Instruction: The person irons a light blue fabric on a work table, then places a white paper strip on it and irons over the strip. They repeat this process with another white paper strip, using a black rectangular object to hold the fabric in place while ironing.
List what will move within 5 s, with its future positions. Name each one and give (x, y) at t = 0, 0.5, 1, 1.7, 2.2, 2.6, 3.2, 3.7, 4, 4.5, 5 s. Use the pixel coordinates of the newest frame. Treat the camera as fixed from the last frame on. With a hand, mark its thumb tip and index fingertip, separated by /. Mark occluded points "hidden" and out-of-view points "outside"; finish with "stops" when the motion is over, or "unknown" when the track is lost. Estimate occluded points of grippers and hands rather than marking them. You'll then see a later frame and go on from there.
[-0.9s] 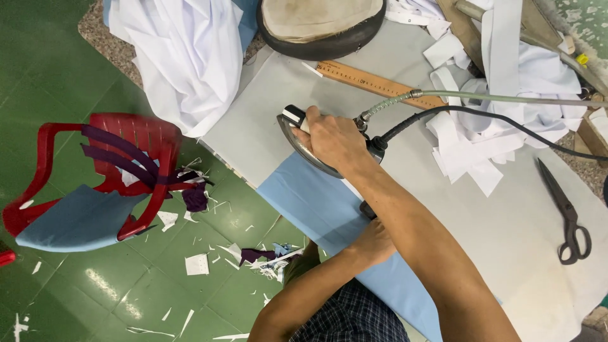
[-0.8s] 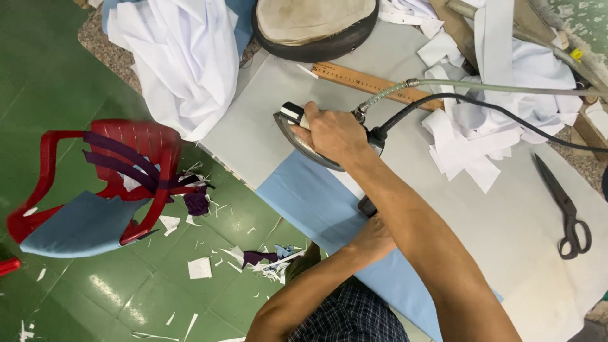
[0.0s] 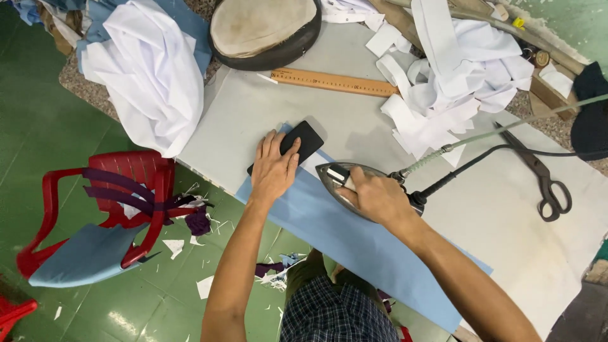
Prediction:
steam iron: (366, 192) (367, 194) (363, 189) (363, 189) (423, 240) (426, 238) (427, 240) (400, 224) (365, 198) (361, 192) (366, 204)
black rectangular block: (286, 149) (286, 152) (269, 134) (274, 152) (325, 179) (324, 174) (292, 159) (280, 155) (263, 143) (224, 130) (273, 159)
left hand: (298, 154)/(301, 141) (301, 157)/(300, 140) (288, 143)/(276, 122) (283, 168)/(293, 139) (313, 194)/(347, 171) (312, 192)/(342, 167) (288, 178)/(308, 146) (279, 175)/(298, 142) (264, 163)/(279, 128) (245, 140)/(229, 112) (288, 174)/(285, 143)
right hand: (340, 192)/(355, 176) (339, 191)/(355, 179) (337, 185)/(357, 180) (334, 185)/(353, 179) (389, 227)/(407, 222) (392, 230)/(410, 224) (394, 229)/(411, 223) (375, 217)/(391, 208) (342, 192)/(356, 181) (340, 193)/(358, 184) (338, 197)/(359, 189)

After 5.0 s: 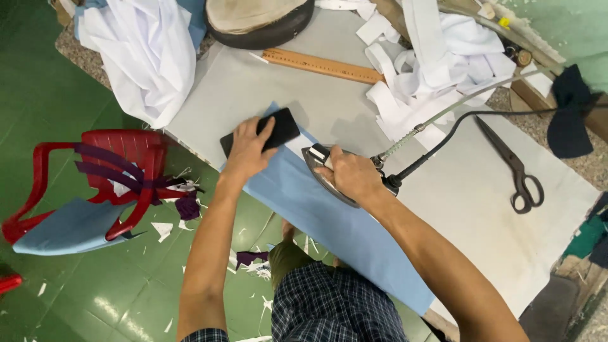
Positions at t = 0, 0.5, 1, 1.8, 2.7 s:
steam iron: (344, 177) (435, 249) (511, 319) (602, 341) (571, 322)
black rectangular block: (260, 134) (342, 180) (420, 239) (545, 272) (525, 260)
left hand: (275, 151)/(273, 120) (335, 195)/(359, 175) (404, 252)/(432, 235) (497, 277)/(518, 260) (272, 158)/(260, 132)
right hand: (318, 171)/(339, 166) (400, 234)/(418, 234) (473, 288)/(486, 292) outside (387, 281)/(408, 263)

